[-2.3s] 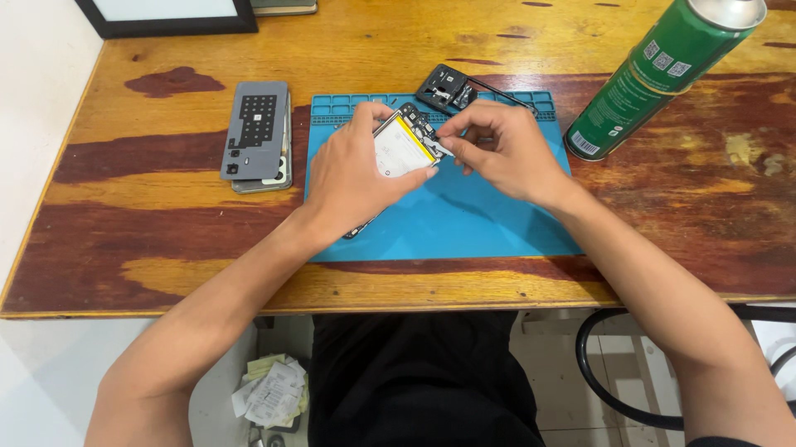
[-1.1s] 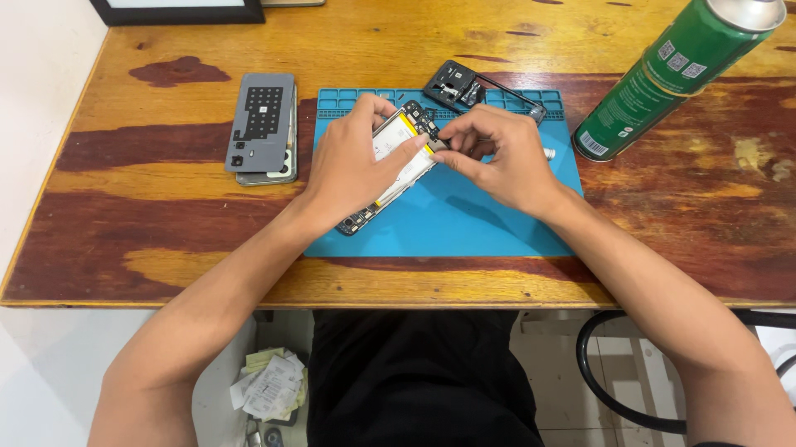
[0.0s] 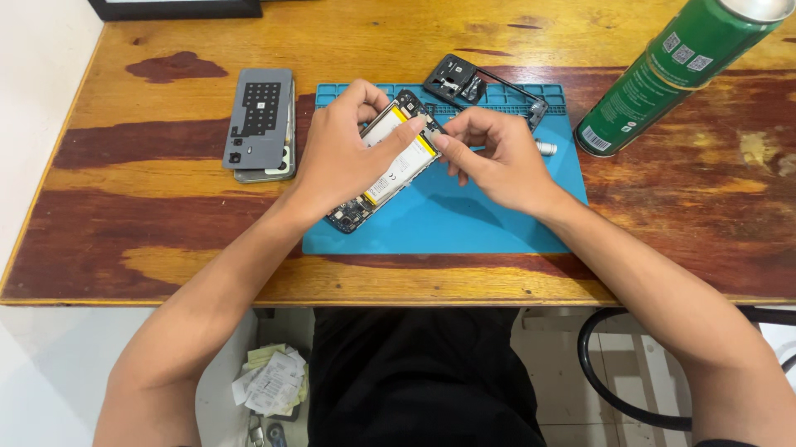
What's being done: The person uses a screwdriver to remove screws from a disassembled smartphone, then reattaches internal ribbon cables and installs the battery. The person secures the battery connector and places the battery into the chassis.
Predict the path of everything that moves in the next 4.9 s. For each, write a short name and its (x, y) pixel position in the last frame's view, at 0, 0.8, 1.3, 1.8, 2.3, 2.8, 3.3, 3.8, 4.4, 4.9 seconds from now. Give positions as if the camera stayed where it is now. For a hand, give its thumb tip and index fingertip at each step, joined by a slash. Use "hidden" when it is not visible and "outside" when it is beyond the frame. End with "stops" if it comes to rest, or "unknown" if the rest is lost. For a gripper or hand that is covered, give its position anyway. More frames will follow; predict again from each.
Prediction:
opened smartphone with white and yellow battery: (386, 163) (384, 163) (383, 164) (384, 166) (385, 167) (384, 166) (385, 166) (379, 165) (387, 188) (374, 188)
left hand: (418, 127)/(389, 116) (420, 133)/(389, 113) (423, 132)/(389, 116) (425, 137)/(391, 123) (415, 120)/(397, 122) (406, 119)/(391, 114) (416, 123)/(388, 118) (411, 115)/(391, 134) (417, 171)/(402, 166) (395, 172)/(387, 168)
right hand: (439, 143)/(443, 147) (442, 143)/(442, 149) (443, 144)/(444, 149) (446, 142)/(449, 153) (445, 146)/(450, 153) (438, 148)/(445, 147) (437, 157)/(444, 136) (431, 161)/(439, 146) (455, 136)/(475, 133) (450, 140)/(466, 139)

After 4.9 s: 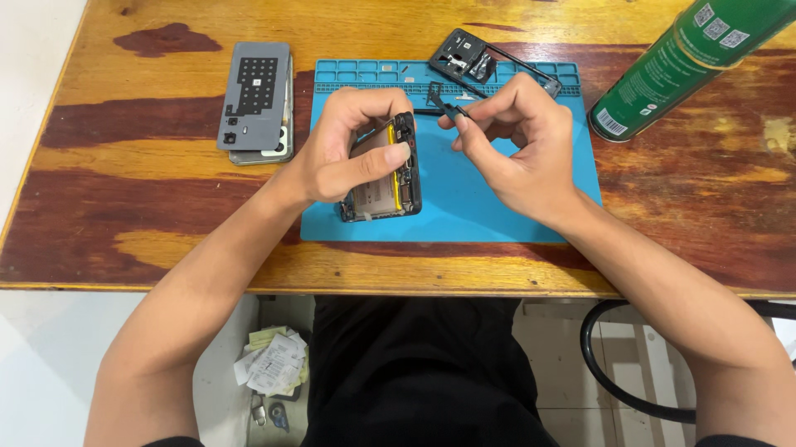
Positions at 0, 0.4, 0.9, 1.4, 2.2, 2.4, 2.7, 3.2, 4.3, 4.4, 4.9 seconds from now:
opened smartphone with white and yellow battery: (379, 171) (384, 159) (385, 145) (373, 169) (387, 149) (388, 150) (389, 151) (393, 152) (392, 157) stops
small black and silver speaker module: (448, 109) (449, 115) (454, 127) (440, 142) (444, 150) stops
left hand: (402, 155)/(394, 150) (413, 126)/(398, 133) (409, 87)/(403, 105) (387, 125)/(397, 148) (434, 130)/(409, 96) (436, 131)/(412, 97) (436, 132)/(415, 93) (439, 134)/(418, 90) (427, 92)/(412, 109) stops
right hand: (462, 121)/(479, 120) (459, 123)/(477, 122) (457, 130)/(451, 114) (456, 145)/(446, 131) (446, 125)/(443, 101) (450, 121)/(447, 100) (446, 121)/(448, 115) (450, 115)/(455, 116) (445, 124)/(444, 117) (448, 129)/(445, 122) (444, 131)/(444, 121)

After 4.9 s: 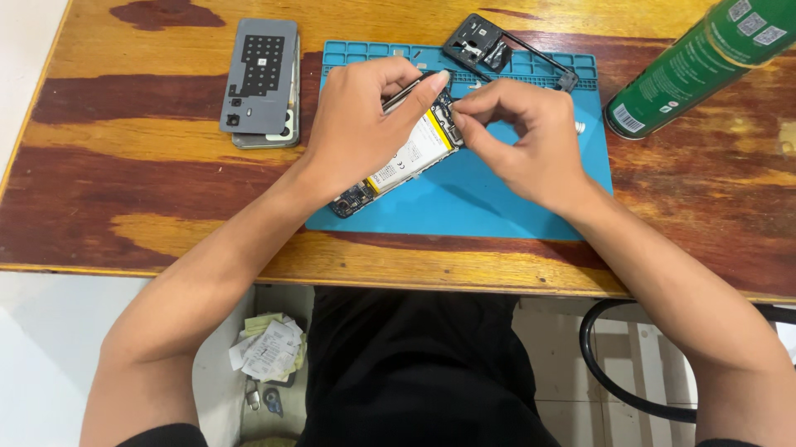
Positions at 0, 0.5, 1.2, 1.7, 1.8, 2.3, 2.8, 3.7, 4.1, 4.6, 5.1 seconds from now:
opened smartphone with white and yellow battery: (400, 147) (403, 152) (404, 151) (398, 161) (395, 163) (416, 170) (401, 164) (382, 149) (421, 158) stops
small black and silver speaker module: (463, 140) (463, 140) (463, 140) (463, 140) (463, 140) (466, 127) (468, 117) (449, 106) (456, 95) stops
left hand: (443, 82)/(425, 99) (444, 92)/(427, 107) (445, 89)/(432, 103) (428, 107)/(421, 134) (423, 108)/(419, 137) (460, 133)/(443, 137) (454, 115)/(430, 125) (417, 81)/(412, 103) (426, 87)/(425, 100) (434, 89)/(447, 102) (440, 89)/(443, 91)
right hand: (458, 120)/(458, 110) (463, 121)/(456, 126) (472, 108)/(460, 125) (473, 186)/(451, 165) (468, 195)/(445, 167) (467, 148)/(473, 167) (468, 124)/(458, 144) (459, 119)/(475, 114) (461, 102)/(462, 77) (458, 109)/(462, 89) (475, 94)/(461, 82)

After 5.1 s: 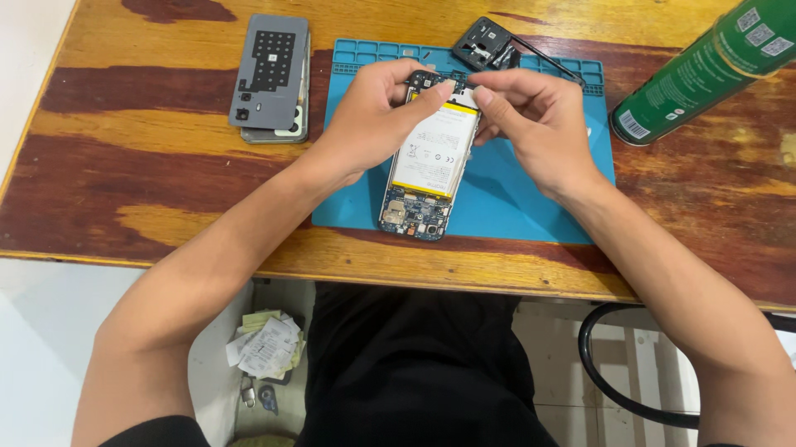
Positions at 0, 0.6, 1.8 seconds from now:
right hand: (483, 96)/(470, 84) (478, 99)/(470, 93) (485, 86)/(472, 112)

